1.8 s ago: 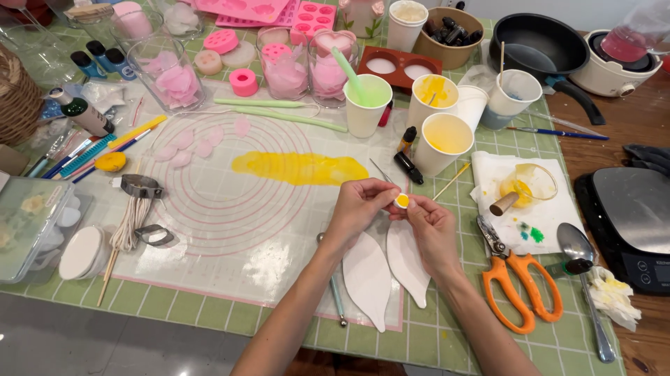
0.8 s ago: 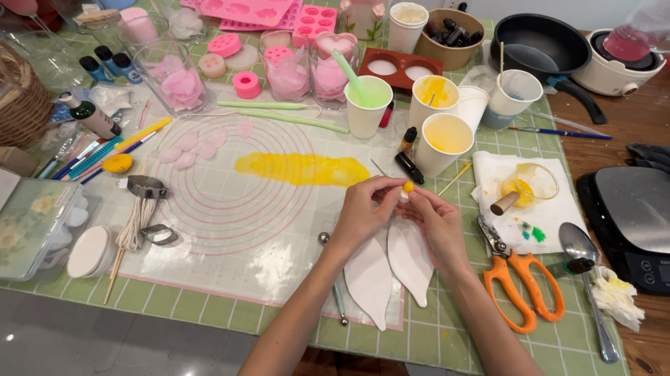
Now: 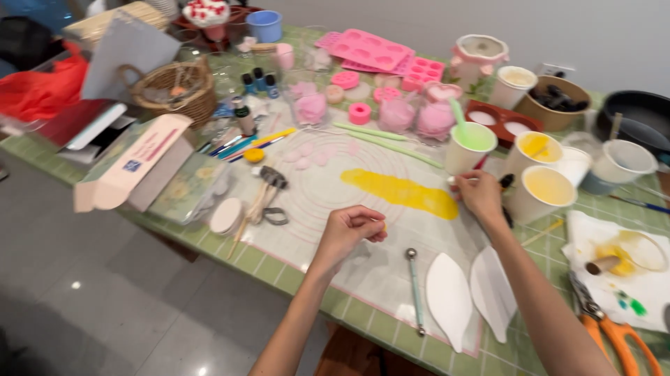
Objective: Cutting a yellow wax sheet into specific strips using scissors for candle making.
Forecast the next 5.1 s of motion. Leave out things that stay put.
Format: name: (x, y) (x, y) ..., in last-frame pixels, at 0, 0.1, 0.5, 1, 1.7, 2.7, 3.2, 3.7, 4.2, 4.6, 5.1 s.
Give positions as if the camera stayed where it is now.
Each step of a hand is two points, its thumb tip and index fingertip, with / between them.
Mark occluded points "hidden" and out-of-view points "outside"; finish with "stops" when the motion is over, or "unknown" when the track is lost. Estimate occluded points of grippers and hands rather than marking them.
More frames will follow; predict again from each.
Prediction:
small yellow wax ball: (384, 225) (381, 226) (396, 219) (412, 236) (399, 247) (429, 253) (435, 250) stops
wooden skewer with yellow wax disc: (247, 217) (247, 217) (247, 217) (247, 217) (247, 211) (346, 213) (386, 261) stops
left hand: (379, 224)/(382, 220) (376, 226)/(378, 221) (391, 217)/(389, 214) (379, 212)/(378, 207) (251, 186)/(252, 184) (342, 218)/(339, 215) (392, 268)/(389, 261) (398, 266)/(396, 263) stops
right hand: (457, 179)/(458, 179) (459, 178)/(460, 177) (461, 180)/(466, 176) (427, 231)/(410, 228) (415, 239)/(392, 234) (431, 236)/(413, 226) (456, 227)/(424, 216) (456, 227)/(424, 217) (461, 228)/(422, 217) stops

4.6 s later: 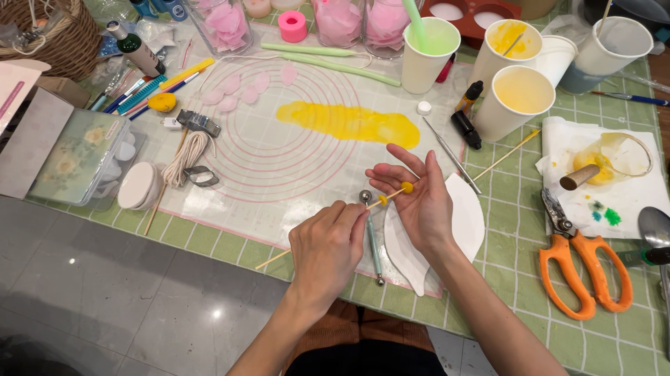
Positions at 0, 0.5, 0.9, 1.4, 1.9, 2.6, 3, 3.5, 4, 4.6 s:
small yellow wax ball: (407, 188) (408, 189) (410, 189) (411, 190) (414, 184) (395, 188) (390, 189) (386, 191) (389, 195) (388, 199)
wooden skewer with yellow wax disc: (339, 223) (339, 225) (341, 230) (342, 234) (343, 228) (361, 206) (360, 207) (361, 206) stops
left hand: (366, 215)/(362, 212) (369, 216)/(364, 215) (366, 225)/(368, 215) (368, 229)/(371, 215) (377, 216)/(373, 209) (375, 208)/(368, 204) (370, 210)/(365, 208) (369, 211)/(363, 208) (370, 214)/(365, 206) (373, 215)/(368, 207)
right hand: (434, 154)/(389, 148) (434, 156)/(386, 151) (441, 159)/(388, 150) (442, 161)/(388, 150) (456, 155)/(407, 136) (392, 209)/(382, 166) (390, 200)/(380, 174) (386, 195)/(375, 180) (390, 199)/(378, 189) (391, 203)/(378, 192)

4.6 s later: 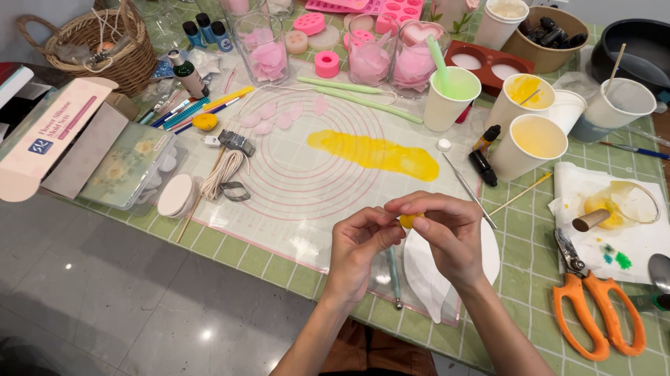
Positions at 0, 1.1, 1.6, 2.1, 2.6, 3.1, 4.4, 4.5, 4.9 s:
small yellow wax ball: (414, 219) (409, 210) (414, 211) (411, 202) (422, 204) (419, 202) (401, 221) (406, 224) (414, 248)
wooden skewer with yellow wax disc: (400, 222) (399, 217) (399, 219) (390, 223) (392, 226) (392, 226) (379, 228) (389, 229) (394, 243)
left hand: (398, 233)/(394, 226) (395, 227)/(395, 223) (397, 228)/(397, 222) (392, 228)/(395, 219) (394, 232)/(397, 228) (395, 231)/(397, 227) (390, 233)/(390, 226) (392, 233)/(392, 225) (391, 246)/(394, 239)
right hand: (418, 223)/(406, 212) (406, 218)/(399, 213) (407, 222)/(401, 218) (396, 228)/(389, 209) (401, 227)/(391, 215) (424, 207)/(413, 187) (421, 229)/(413, 203) (437, 223)/(424, 206) (431, 237)/(414, 242)

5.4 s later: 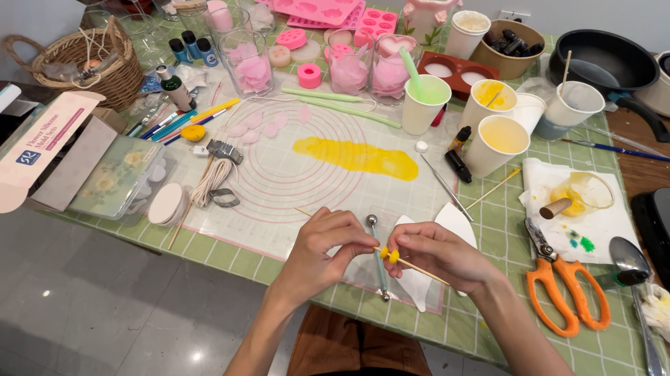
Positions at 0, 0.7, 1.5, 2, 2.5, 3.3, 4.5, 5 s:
small yellow wax ball: (394, 256) (396, 248) (193, 94) (215, 91) hidden hidden (229, 126) (229, 126)
wooden skewer with yellow wax disc: (373, 248) (367, 240) (183, 117) (195, 102) hidden hidden (212, 132) (212, 132)
left hand: (366, 249)/(371, 246) (359, 242)/(363, 239) (188, 121)/(183, 115) (195, 102)/(196, 99) (195, 120)/(202, 117) (193, 129)/(200, 125) (512, 175)/(513, 175) (473, 197)/(465, 199)
right hand: (401, 236)/(393, 254) (407, 231)/(394, 247) (444, 220)/(426, 225) (450, 224)/(433, 226) (446, 226)/(431, 227) (441, 224)/(426, 226) (548, 210)/(524, 208) (559, 214)/(539, 216)

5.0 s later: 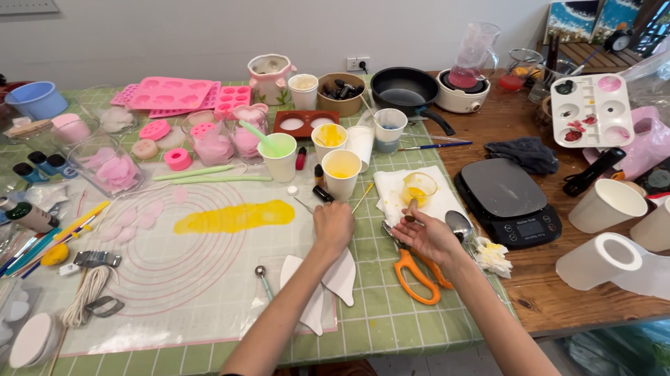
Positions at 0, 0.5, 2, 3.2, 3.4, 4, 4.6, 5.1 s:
yellow-tipped wooden stirring stick: (358, 204) (379, 189) (396, 194) (403, 191) (404, 191) (404, 193) (398, 191) (327, 100)
left hand: (349, 217)/(344, 221) (371, 201)/(367, 202) (390, 196)/(390, 194) (392, 205)/(393, 196) (391, 206)/(396, 198) (389, 207)/(393, 202) (385, 206)/(389, 196) (312, 99)/(314, 104)
right hand: (415, 208)/(405, 214) (420, 206)/(411, 216) (421, 204)/(416, 216) (423, 203)/(418, 216) (423, 202)/(419, 216) (424, 202)/(420, 216) (424, 205)/(421, 219) (421, 205)/(413, 217)

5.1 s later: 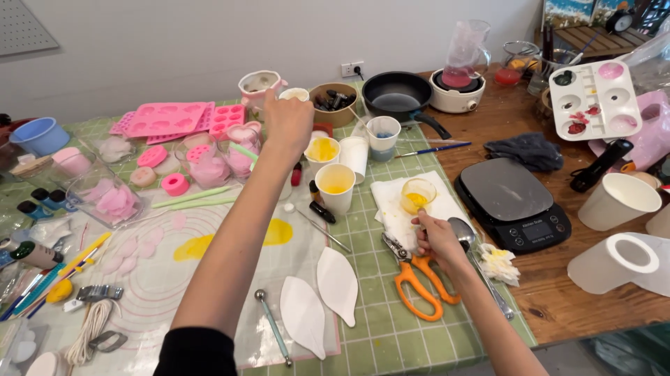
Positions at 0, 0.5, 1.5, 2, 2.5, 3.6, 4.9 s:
yellow-tipped wooden stirring stick: (314, 113) (350, 109) (368, 89) stops
small glass cup with wooden handle: (418, 196) (424, 177) (502, 87) (502, 73) (488, 71) (468, 96) hidden
clear pitcher of pink wax: (465, 54) (465, 54) (422, 51) (428, 42) (472, 46) (443, 190) (453, 113)
left hand: (299, 115)/(301, 118) (329, 119)/(334, 124) (445, 67)/(433, 70) (432, 62)/(437, 71) (447, 89)/(452, 99) (406, 240)/(405, 250) (245, 248)/(244, 244)
right hand: (421, 212)/(414, 224) (437, 191)/(421, 201) (504, 99)/(493, 112) (505, 86)/(496, 96) (496, 84)/(487, 91) (472, 120)/(480, 124) (389, 215)/(383, 214)

